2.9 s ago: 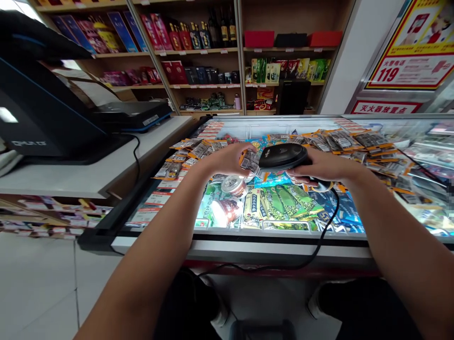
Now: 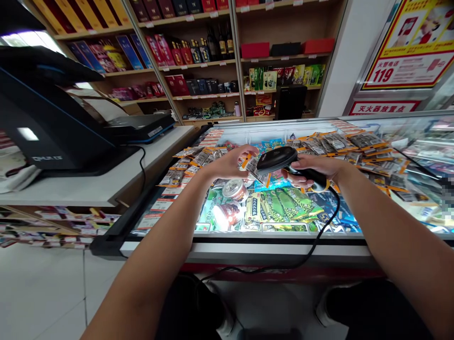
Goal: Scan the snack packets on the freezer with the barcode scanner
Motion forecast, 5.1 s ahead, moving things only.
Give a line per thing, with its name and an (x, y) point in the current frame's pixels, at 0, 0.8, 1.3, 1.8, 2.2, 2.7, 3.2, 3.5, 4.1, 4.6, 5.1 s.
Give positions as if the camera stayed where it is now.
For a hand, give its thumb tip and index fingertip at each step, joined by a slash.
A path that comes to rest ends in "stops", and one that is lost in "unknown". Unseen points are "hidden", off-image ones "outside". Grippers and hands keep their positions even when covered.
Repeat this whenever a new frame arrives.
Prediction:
black and yellow barcode scanner: (287, 163) (323, 129) (324, 127) (321, 128) (306, 140) (288, 156) (299, 142) (312, 141) (293, 148) (291, 152) (286, 156)
orange-edged snack packet: (253, 165) (225, 151) hidden hidden hidden hidden hidden hidden hidden hidden hidden
orange-edged snack packet: hidden hidden (299, 172) (297, 177) (260, 162) (243, 153) (225, 152) (219, 151) hidden hidden hidden
orange-edged snack packet: hidden hidden hidden hidden hidden hidden hidden hidden (274, 171) (261, 163) (264, 167)
left hand: (248, 173)/(261, 155) (231, 156)/(223, 148) (308, 192)/(310, 180) (306, 193)/(306, 184) (258, 152)/(257, 150) (235, 141)/(235, 138) (218, 142)/(220, 136) (215, 150)/(215, 141) (278, 183)/(276, 163) (266, 170)/(260, 150) (263, 164)/(258, 149)
right hand: (295, 168)/(286, 177) (327, 115)/(315, 126) (330, 113)/(315, 123) (327, 115)/(312, 123) (307, 133)/(300, 143) (285, 163)/(295, 170) (294, 141)/(295, 146) (302, 136)/(305, 140) (287, 141)/(287, 152) (285, 145)/(287, 157) (283, 153)/(284, 167)

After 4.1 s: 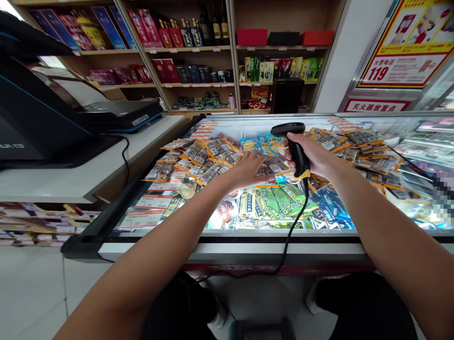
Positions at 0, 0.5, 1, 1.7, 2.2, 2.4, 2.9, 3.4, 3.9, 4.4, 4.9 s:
black and yellow barcode scanner: (293, 143) (291, 147) (286, 151) (306, 136) (300, 142) (294, 148) (292, 150) (311, 140) (297, 140) (291, 151) (288, 157)
orange-edged snack packet: (272, 167) (257, 158) (260, 162) (227, 151) hidden hidden hidden hidden hidden hidden hidden
orange-edged snack packet: hidden hidden hidden (276, 162) (278, 160) (276, 160) (276, 160) (238, 154) hidden hidden hidden
orange-edged snack packet: hidden hidden hidden hidden hidden hidden hidden hidden (281, 164) (271, 162) (252, 156)
left hand: (275, 180)/(273, 159) (263, 166)/(257, 144) (260, 159)/(254, 143) (219, 140)/(213, 128) (282, 187)/(287, 168) (286, 196)/(288, 169) (287, 195)/(288, 169) (265, 173)/(249, 162) (281, 187)/(281, 162) (282, 190)/(272, 163) (274, 181)/(257, 157)
right hand: (287, 135)/(286, 147) (285, 139)/(286, 152) (283, 147)/(283, 162) (301, 123)/(296, 136) (292, 134)/(292, 144) (286, 142)/(290, 151) (284, 143)/(288, 154) (301, 130)/(304, 141) (292, 128)/(289, 143) (283, 142)/(285, 158) (279, 146)/(285, 165)

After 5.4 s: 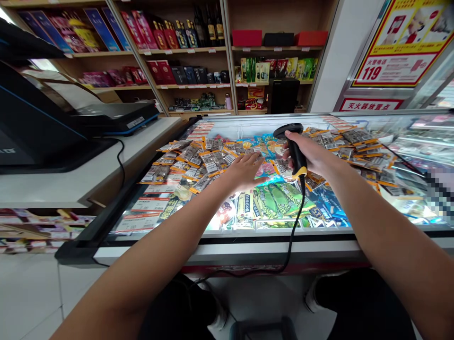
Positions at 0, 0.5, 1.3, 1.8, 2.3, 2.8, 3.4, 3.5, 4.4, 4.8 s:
black and yellow barcode scanner: (293, 144) (287, 151) (292, 148) (286, 155) (302, 144) (290, 142) (290, 150) (291, 150) (283, 146) (292, 143)
orange-edged snack packet: hidden hidden (262, 158) (258, 156) (233, 152) hidden hidden hidden hidden hidden
orange-edged snack packet: hidden hidden hidden hidden hidden (275, 161) (274, 162) (274, 162) (244, 156) hidden
left hand: (270, 178)/(265, 156) (245, 162)/(233, 146) (274, 190)/(269, 165) (282, 192)/(272, 162) (267, 178)/(252, 158) (284, 198)/(286, 170) unknown
right hand: (285, 133)/(284, 149) (276, 146)/(281, 161) (284, 135)/(283, 153) (277, 143)/(281, 161) (290, 135)/(294, 146) (285, 127)/(280, 146) (281, 139)/(284, 155) (281, 139)/(284, 155) (281, 140)/(284, 150) (287, 136)/(285, 145)

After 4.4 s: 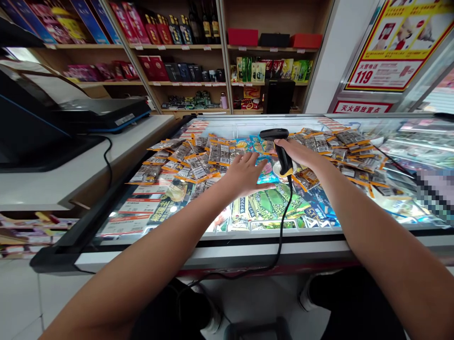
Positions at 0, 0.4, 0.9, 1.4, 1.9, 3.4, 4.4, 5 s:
black and yellow barcode scanner: (279, 146) (288, 143) (287, 153) (287, 152) (301, 156) (286, 155) (302, 142) (297, 139)
orange-edged snack packet: hidden (267, 160) (254, 157) (253, 156) (232, 152) hidden hidden hidden
orange-edged snack packet: hidden hidden hidden hidden hidden (248, 154) (220, 144) hidden
left hand: (275, 186)/(269, 159) (274, 195)/(272, 165) (276, 193)/(267, 162) (275, 192)/(266, 162) (264, 180)/(252, 157) (246, 147)/(247, 153) (212, 131)/(213, 133) (267, 185)/(275, 181)
right hand: (277, 140)/(280, 150) (283, 136)/(281, 146) (277, 143)/(280, 156) (278, 143)/(280, 157) (291, 150)/(295, 159) (282, 158)/(283, 167) (295, 134)/(300, 145) (293, 124)/(289, 138)

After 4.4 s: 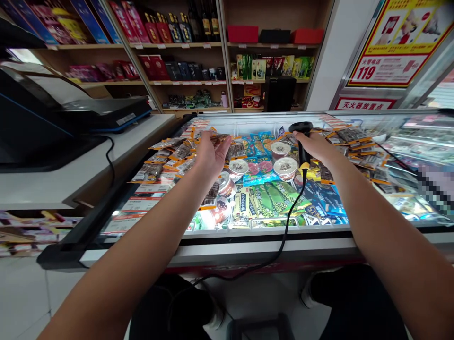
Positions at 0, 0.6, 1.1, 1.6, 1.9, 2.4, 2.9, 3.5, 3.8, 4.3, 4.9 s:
black and yellow barcode scanner: (302, 140) (297, 137) (292, 150) (292, 154) (291, 154) (293, 153) (287, 151) (282, 149) (287, 149) (288, 145) (283, 143)
orange-edged snack packet: hidden (277, 174) (260, 160) (259, 159) (258, 158) (259, 158) (231, 152) hidden hidden hidden hidden
orange-edged snack packet: hidden hidden hidden hidden hidden hidden hidden (267, 159) (264, 157) (261, 156) (239, 149)
left hand: (211, 130)/(212, 132) (267, 183)/(275, 179) (262, 178)/(265, 159) (261, 180)/(269, 164) (261, 181)/(269, 164) (261, 180)/(269, 164) (256, 171)/(250, 158) (265, 184)/(275, 166) (275, 190)/(275, 167) (275, 187)/(272, 165) (270, 181)/(268, 157)
right hand: (295, 132)/(299, 143) (293, 122)/(288, 136) (283, 140)/(285, 154) (282, 145)/(285, 158) (283, 147)/(288, 159) (284, 146)/(290, 161) unknown

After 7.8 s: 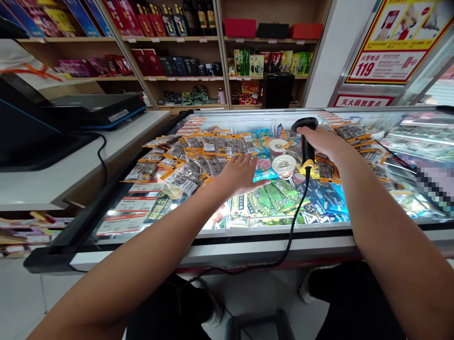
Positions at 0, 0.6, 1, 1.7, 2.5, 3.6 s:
orange-edged snack packet: hidden (263, 152) (259, 151) (240, 144) hidden hidden
left hand: (271, 181)/(259, 157) (270, 185)/(268, 160) (269, 184)/(266, 160) (273, 180)/(270, 158) (277, 193)/(282, 170) (280, 193)/(287, 168)

